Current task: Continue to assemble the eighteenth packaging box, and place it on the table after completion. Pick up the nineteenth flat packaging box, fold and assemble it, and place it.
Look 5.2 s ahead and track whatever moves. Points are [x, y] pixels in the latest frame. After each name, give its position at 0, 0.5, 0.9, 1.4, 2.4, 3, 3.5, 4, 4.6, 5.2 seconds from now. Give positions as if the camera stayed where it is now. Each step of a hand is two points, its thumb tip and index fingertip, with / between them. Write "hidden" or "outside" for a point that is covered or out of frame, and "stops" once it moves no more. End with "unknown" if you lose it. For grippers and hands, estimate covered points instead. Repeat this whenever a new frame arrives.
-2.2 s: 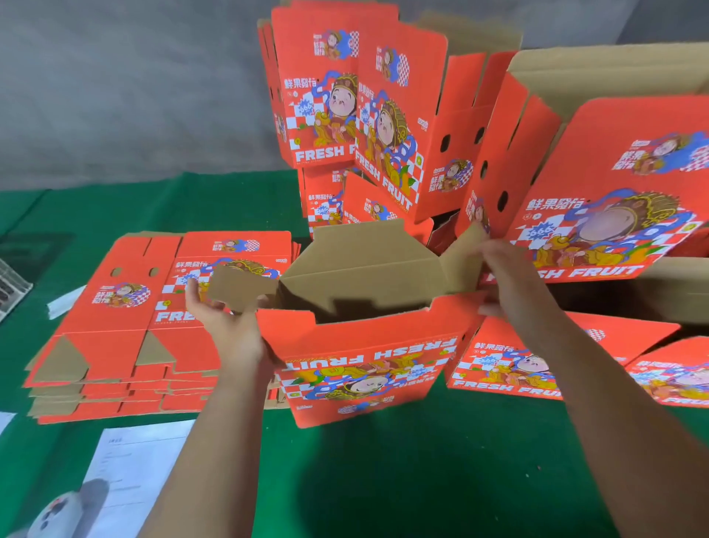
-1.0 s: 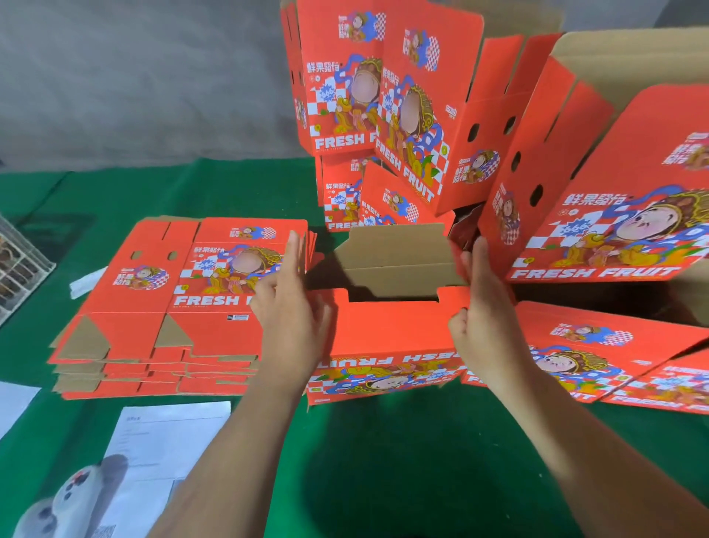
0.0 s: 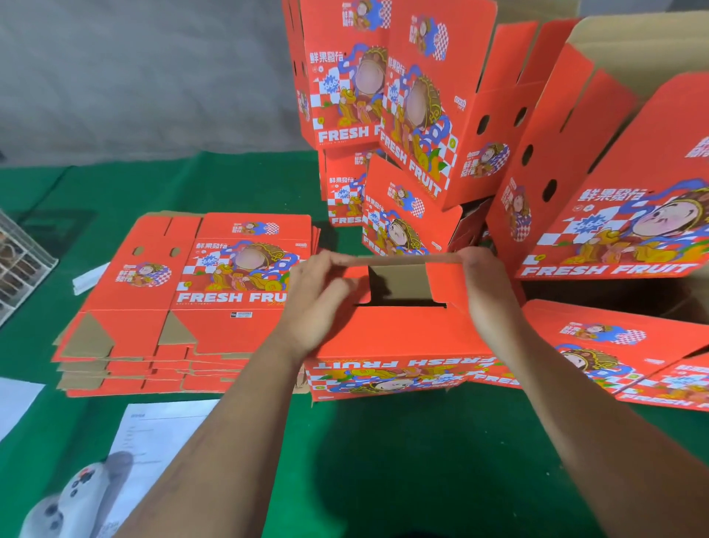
red Fresh Fruit cardboard box: [397, 327] [404, 337] [416, 384] [400, 298] [377, 230] [373, 251] [354, 205] [354, 175] [362, 198] [362, 198]
red Fresh Fruit cardboard box: [188, 286] [188, 286] [188, 286] [188, 286] [188, 286] [188, 286] [188, 286] [188, 286] [188, 286] [293, 332]
left hand: [352, 281]/[355, 272] [381, 306]/[340, 252] [314, 303]/[343, 323] [331, 308]/[298, 291] [337, 284]/[308, 277] [376, 328]/[336, 282] [346, 270]/[311, 249] [349, 231]/[351, 227] [297, 324]/[301, 290] [198, 370]/[179, 377]
right hand: [455, 262]/[449, 276] [418, 322]/[445, 266] [471, 266]/[472, 292] [481, 289]/[482, 250] [436, 290]/[466, 235] [400, 303]/[417, 277] [371, 275]/[387, 268] [363, 246]/[400, 227] [340, 301]/[343, 299] [380, 303]/[370, 298]

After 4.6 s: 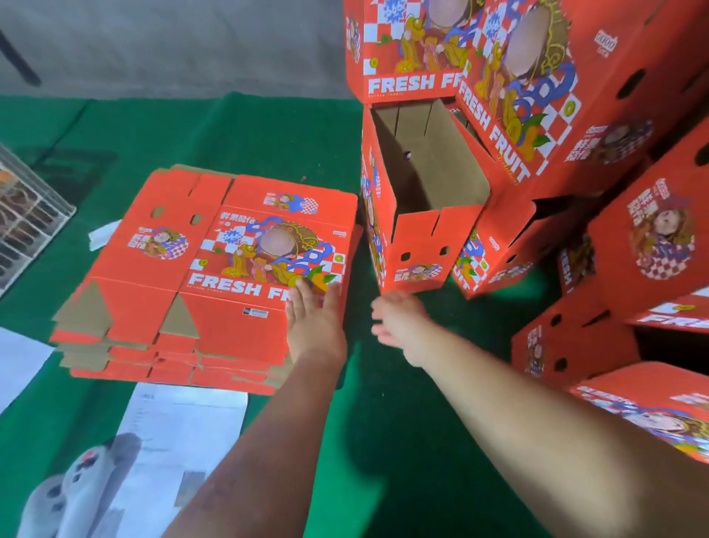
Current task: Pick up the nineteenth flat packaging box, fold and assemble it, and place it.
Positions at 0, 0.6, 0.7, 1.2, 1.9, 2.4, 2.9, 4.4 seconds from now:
red Fresh Fruit cardboard box: [222, 261] [316, 326] [335, 334] [373, 332] [403, 329] [382, 343] [380, 340] [406, 389]
left hand: [322, 322]/[330, 282] [203, 379]/[185, 377] [208, 380]/[216, 390] [219, 387]/[233, 376] [226, 402]/[290, 382] [185, 376]/[228, 371] [178, 361]/[218, 343] [261, 300]/[234, 291]
right hand: [375, 304]/[378, 299] [427, 320]/[414, 310] [446, 318]/[433, 307] [497, 314]/[484, 297] [613, 400]/[564, 389] [568, 380]/[498, 377] [561, 378]/[568, 377] [518, 378]/[494, 372]

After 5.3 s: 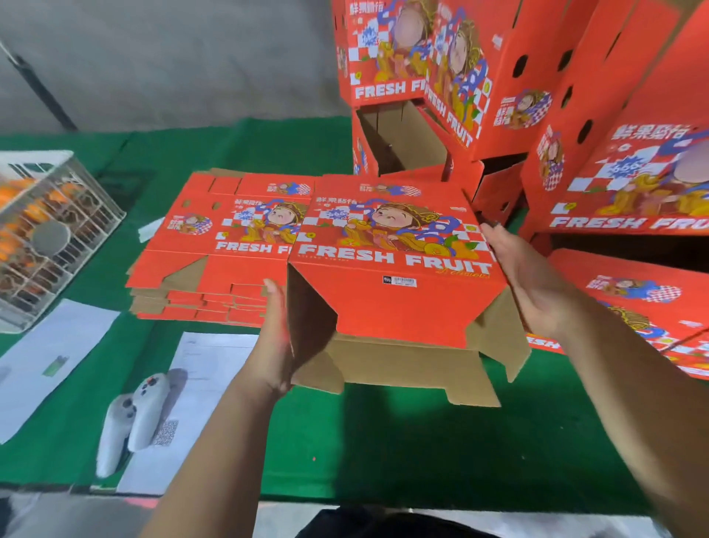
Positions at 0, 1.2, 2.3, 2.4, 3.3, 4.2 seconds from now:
red Fresh Fruit cardboard box: [399, 288] [421, 234] [419, 248] [419, 247] [419, 255] [406, 251]
left hand: [285, 271]/[323, 274] [336, 256]/[332, 259] [309, 219]/[307, 196] [300, 200]/[312, 193] [350, 227]/[317, 195] [316, 203]/[305, 189]
right hand: [473, 227]/[448, 249] [526, 182]/[487, 217] [545, 219]/[515, 214] [573, 204]/[520, 211] [484, 229]/[496, 198] [488, 231]/[479, 179]

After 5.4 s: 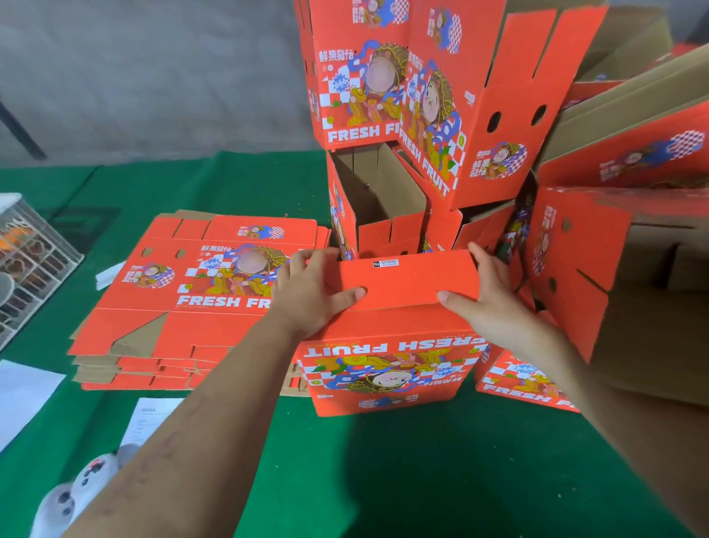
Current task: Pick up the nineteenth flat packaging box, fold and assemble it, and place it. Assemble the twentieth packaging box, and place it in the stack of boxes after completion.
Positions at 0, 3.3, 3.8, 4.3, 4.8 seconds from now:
red Fresh Fruit cardboard box: [393, 331] [398, 315] [367, 239] [357, 125] [372, 113]
left hand: [364, 291]/[338, 257] [316, 346]/[324, 333] [279, 299]/[257, 259] [383, 205]/[318, 171] [381, 255]/[373, 199]
right hand: [442, 289]/[466, 245] [493, 298]/[486, 319] [482, 256]/[457, 252] [436, 192]/[453, 159] [432, 183]/[439, 156]

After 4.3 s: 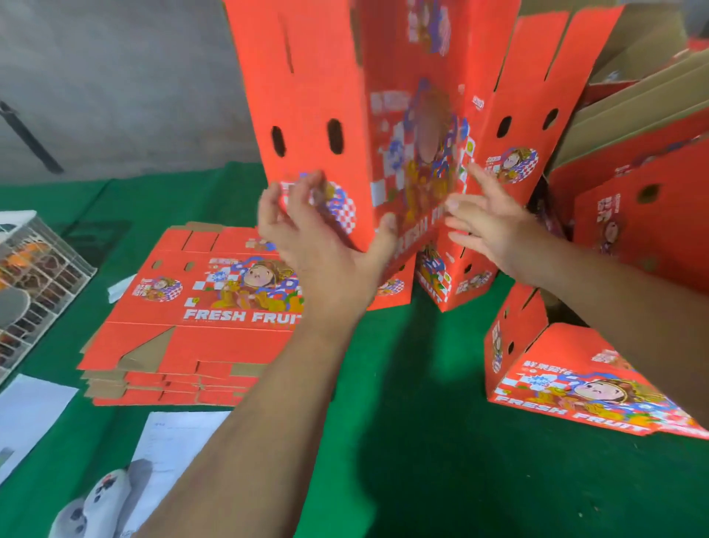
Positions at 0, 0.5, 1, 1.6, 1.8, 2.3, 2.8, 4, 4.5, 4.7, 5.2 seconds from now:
red Fresh Fruit cardboard box: [360, 139] [376, 124] [312, 153] [320, 145] [322, 147] [366, 115] [355, 124] [384, 124] [360, 135] [369, 139] [353, 144]
left hand: [388, 220]/[322, 187] [388, 267]/[379, 211] [351, 259]/[332, 226] [323, 200]/[314, 138] [311, 203]/[257, 173] [369, 195]/[356, 152] [361, 256]/[368, 237] [362, 213]/[342, 157] [346, 242]/[323, 190] [356, 253]/[341, 209] [354, 240]/[353, 215]
right hand: [443, 204]/[460, 168] [439, 192]/[445, 165] [389, 272]/[398, 238] [366, 185]/[376, 147] [390, 185]/[386, 142] [404, 192]/[431, 153] [374, 258]/[403, 209] [409, 181]/[417, 167] [386, 212]/[398, 186] [399, 226]/[415, 211] [383, 233]/[426, 196]

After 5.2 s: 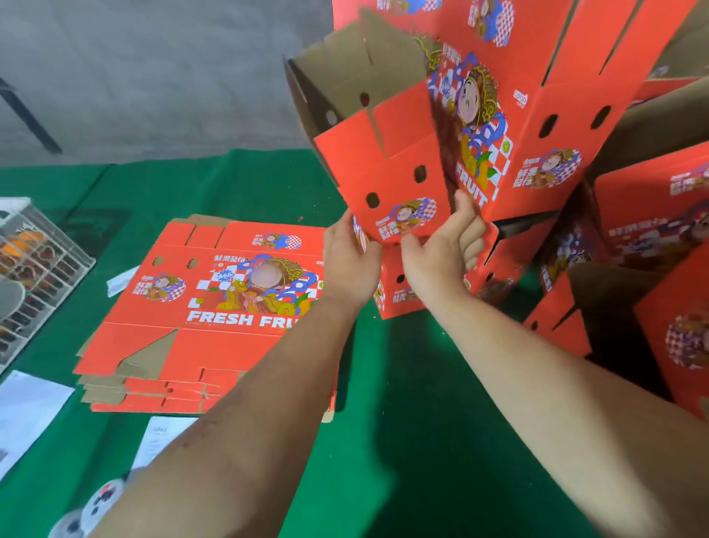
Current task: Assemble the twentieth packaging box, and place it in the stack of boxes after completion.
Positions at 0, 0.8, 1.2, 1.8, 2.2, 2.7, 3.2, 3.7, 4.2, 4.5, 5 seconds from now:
red Fresh Fruit cardboard box: [379, 139] [413, 134] [429, 139] [395, 151] [293, 226] [286, 235] [296, 215] [280, 170] [403, 41] [379, 26] [296, 134]
left hand: [376, 246]/[375, 218] [376, 212]/[386, 185] [390, 264]/[393, 241] [356, 249]/[340, 226] [336, 275]/[310, 277] [257, 241]/[233, 261] [270, 261]/[256, 237] [258, 260]/[233, 242] [376, 148]/[357, 123] [355, 88]/[357, 103] [352, 186]/[339, 167]
right hand: [407, 239]/[457, 199] [384, 222]/[484, 156] [397, 222]/[493, 166] [388, 267]/[446, 238] [363, 316]/[367, 296] [349, 276]/[373, 245] [351, 280]/[381, 260] [367, 270]/[400, 246] [463, 162]/[532, 108] [432, 102]/[436, 81] [380, 213]/[375, 195]

